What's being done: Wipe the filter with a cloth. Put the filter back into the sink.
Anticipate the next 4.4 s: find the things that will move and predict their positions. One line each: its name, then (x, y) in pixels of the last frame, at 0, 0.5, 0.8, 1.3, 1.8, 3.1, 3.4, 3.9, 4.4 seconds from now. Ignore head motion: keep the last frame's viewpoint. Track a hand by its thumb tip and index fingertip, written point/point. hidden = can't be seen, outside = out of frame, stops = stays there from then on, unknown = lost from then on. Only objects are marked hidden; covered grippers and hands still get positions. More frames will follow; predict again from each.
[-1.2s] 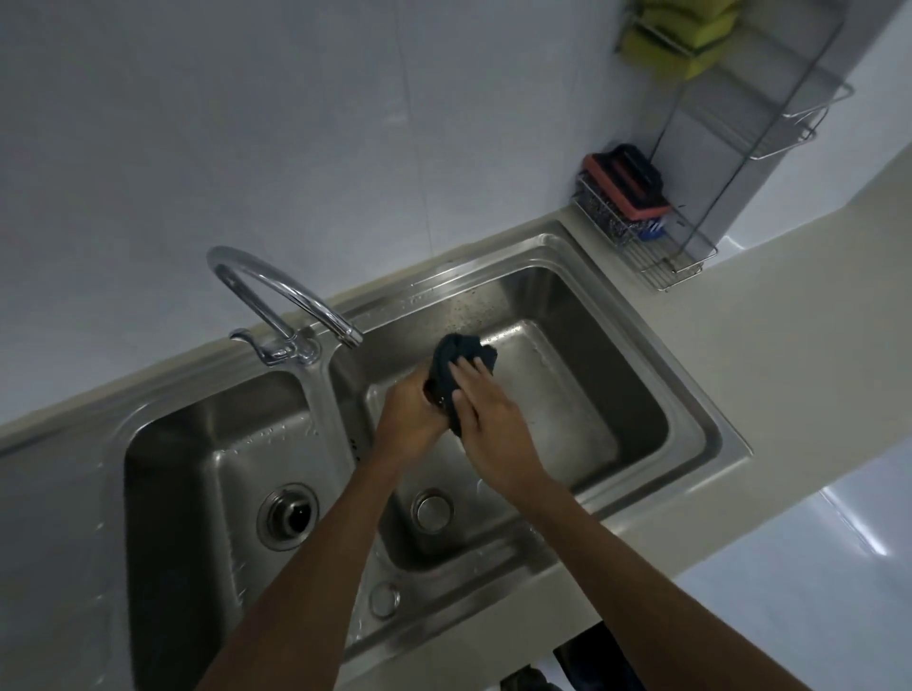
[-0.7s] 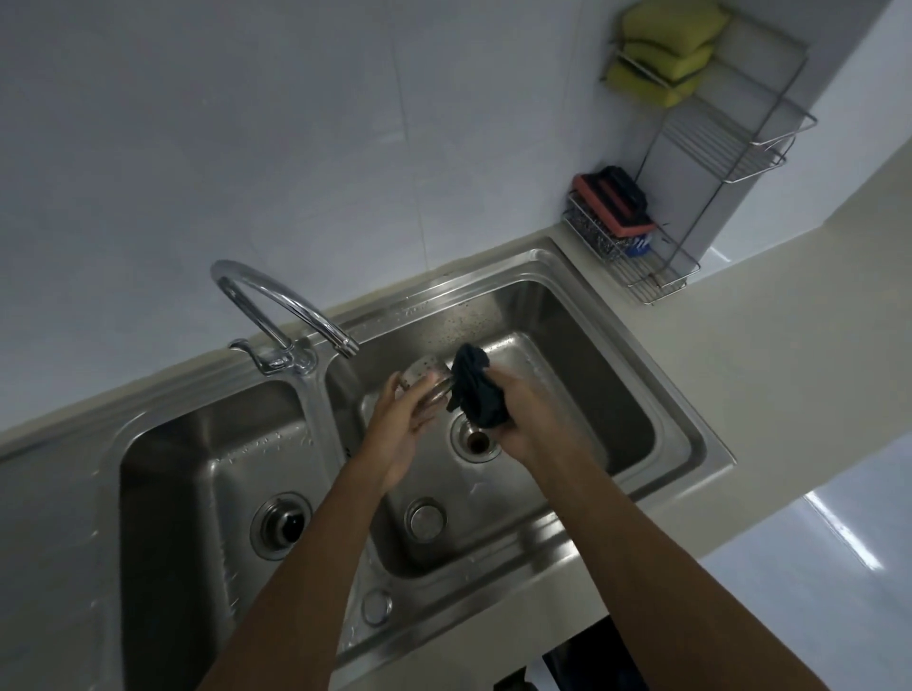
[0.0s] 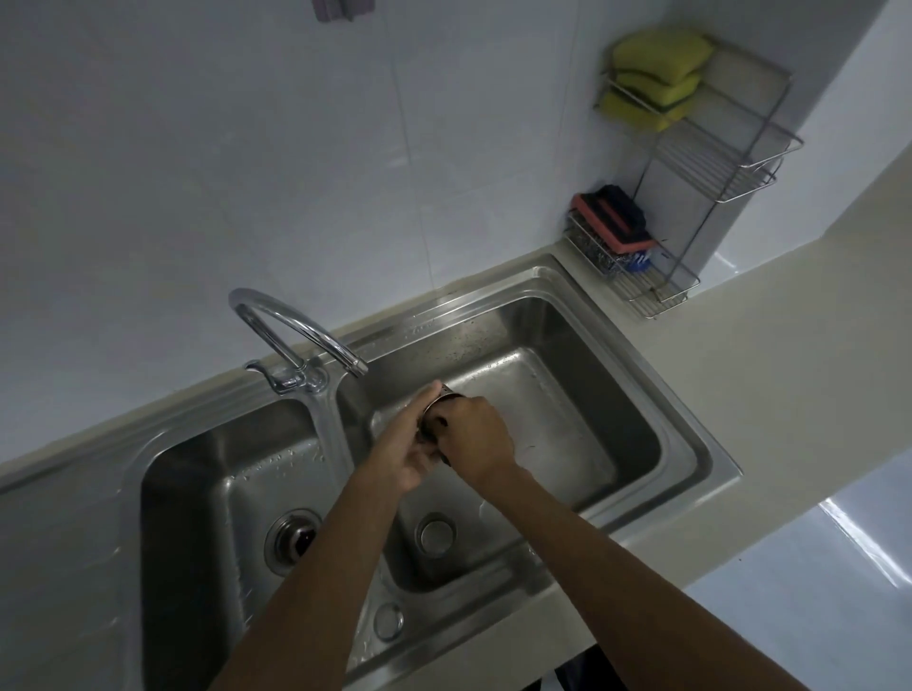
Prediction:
dark teal cloth: (440, 423) (447, 384) (460, 385) (465, 433) (527, 403) (694, 357) (698, 362) (710, 370) (703, 380)
perforated steel drain filter: (437, 409) (430, 397) (421, 414) (435, 404) (432, 404) hidden hidden hidden (500, 509)
left hand: (448, 386)/(456, 401) (432, 365)/(451, 387) (408, 391)/(434, 400) (450, 392)/(456, 395) (460, 430)/(426, 387) (519, 493)/(517, 474) (520, 487)/(518, 479) (512, 495)/(510, 485) (466, 516)/(438, 464)
right hand: (438, 418)/(428, 415) (459, 403)/(450, 379) (474, 371)/(471, 358) (435, 404)/(424, 411) (520, 391)/(515, 398) (694, 384)/(689, 362) (684, 386)/(692, 361) (655, 377)/(668, 352) (501, 503)/(496, 464)

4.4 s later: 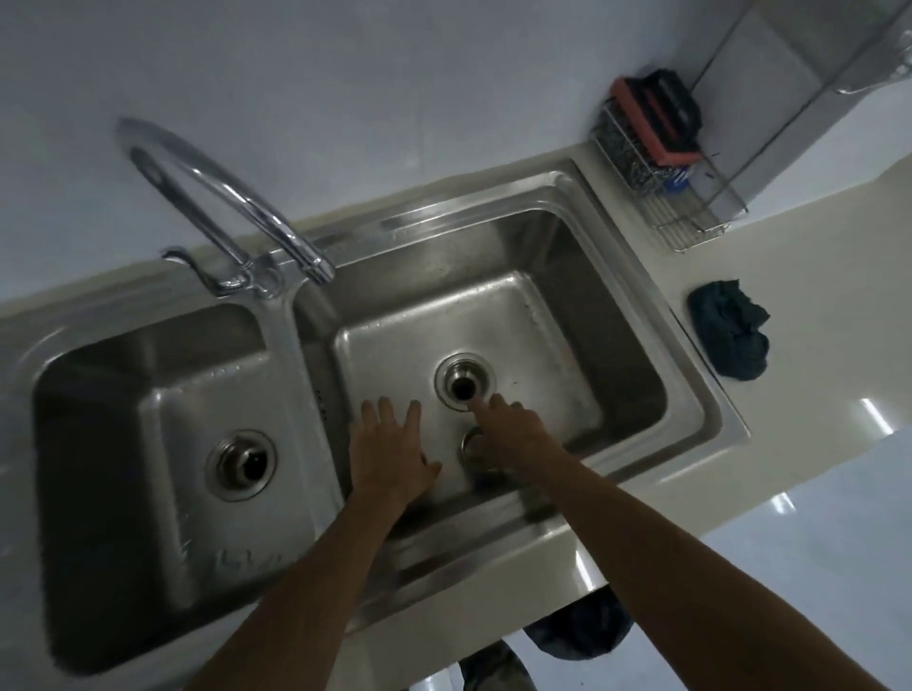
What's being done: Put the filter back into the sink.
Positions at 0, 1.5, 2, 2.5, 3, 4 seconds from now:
perforated steel drain filter: (476, 447) (465, 379) stops
perforated steel drain filter: hidden hidden hidden (346, 363) (201, 438) (242, 467)
left hand: (440, 457)/(413, 397) (428, 463)/(400, 407) (345, 488)/(301, 435) (213, 534)/(166, 489) (172, 523)/(131, 492) (191, 533)/(147, 499)
right hand: (480, 444)/(477, 400) (422, 416)/(418, 381) (386, 488)/(379, 442) (312, 407)/(349, 343) (179, 477)/(183, 415) (233, 500)/(233, 451)

